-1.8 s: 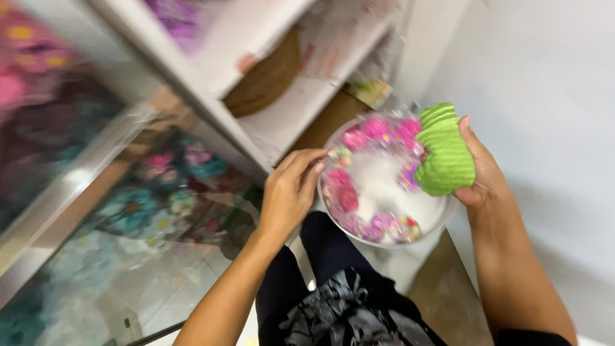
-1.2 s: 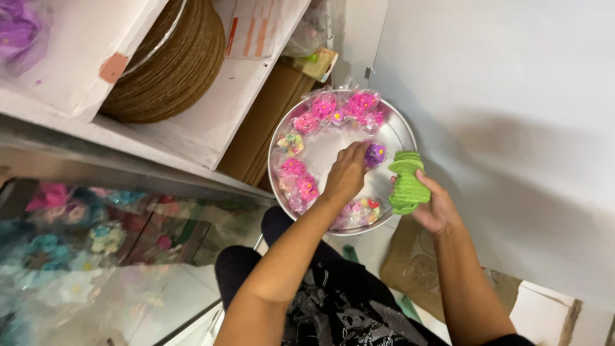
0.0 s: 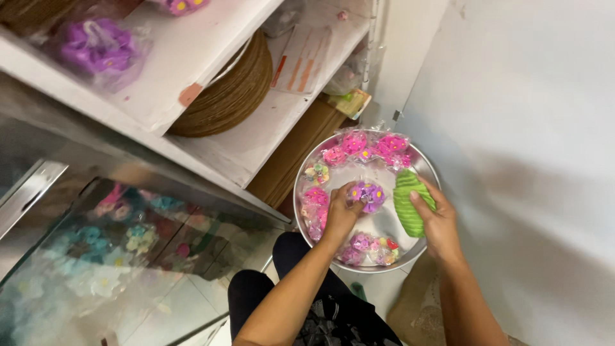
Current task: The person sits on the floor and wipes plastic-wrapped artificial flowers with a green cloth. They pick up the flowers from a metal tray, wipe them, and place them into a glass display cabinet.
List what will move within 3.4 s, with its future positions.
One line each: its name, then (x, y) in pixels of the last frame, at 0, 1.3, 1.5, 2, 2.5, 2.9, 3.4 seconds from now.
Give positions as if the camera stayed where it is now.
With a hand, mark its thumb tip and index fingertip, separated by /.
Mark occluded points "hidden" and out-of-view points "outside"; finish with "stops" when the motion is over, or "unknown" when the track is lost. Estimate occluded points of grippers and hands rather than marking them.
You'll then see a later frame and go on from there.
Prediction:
green cloth: (412, 203) (279, 226) (235, 245) (184, 281) (199, 267) (185, 285) (188, 279)
wrapped purple flower ball with yellow centers: (366, 196) (245, 224) (202, 253) (147, 298) (170, 286) (162, 280) (155, 284)
left hand: (366, 209)/(355, 189) (251, 256)/(225, 223) (211, 290)/(177, 257) (158, 342)/(112, 313) (170, 319)/(127, 295) (167, 309)/(124, 284) (157, 316)/(112, 293)
right hand: (410, 198)/(415, 182) (272, 243)/(265, 215) (234, 262)/(219, 237) (188, 297)/(167, 280) (198, 280)/(185, 258) (183, 297)/(170, 278) (187, 294)/(174, 275)

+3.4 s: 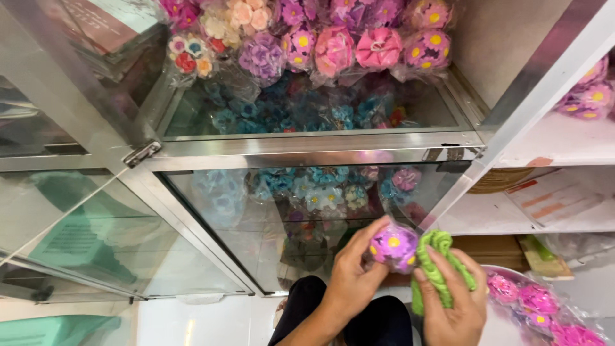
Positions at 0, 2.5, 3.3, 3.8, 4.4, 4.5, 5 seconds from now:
green cloth: (439, 269) (445, 253) (449, 256) (446, 259) (447, 252) (445, 251) (437, 245)
wrapped purple flower ball with yellow centers: (394, 245) (409, 250) (405, 233) (410, 247) (403, 233) (402, 233) (395, 224)
left hand: (388, 267)/(389, 225) (405, 269)/(408, 233) (397, 250)/(401, 213) (395, 253)/(410, 225) (387, 253)/(401, 213) (385, 252)/(399, 212) (380, 244)/(392, 204)
right hand: (419, 276)/(435, 257) (445, 258)/(438, 261) (423, 265)/(440, 247) (443, 263)/(448, 241) (431, 263)/(440, 239) (428, 261)/(438, 238) (416, 260)/(425, 237)

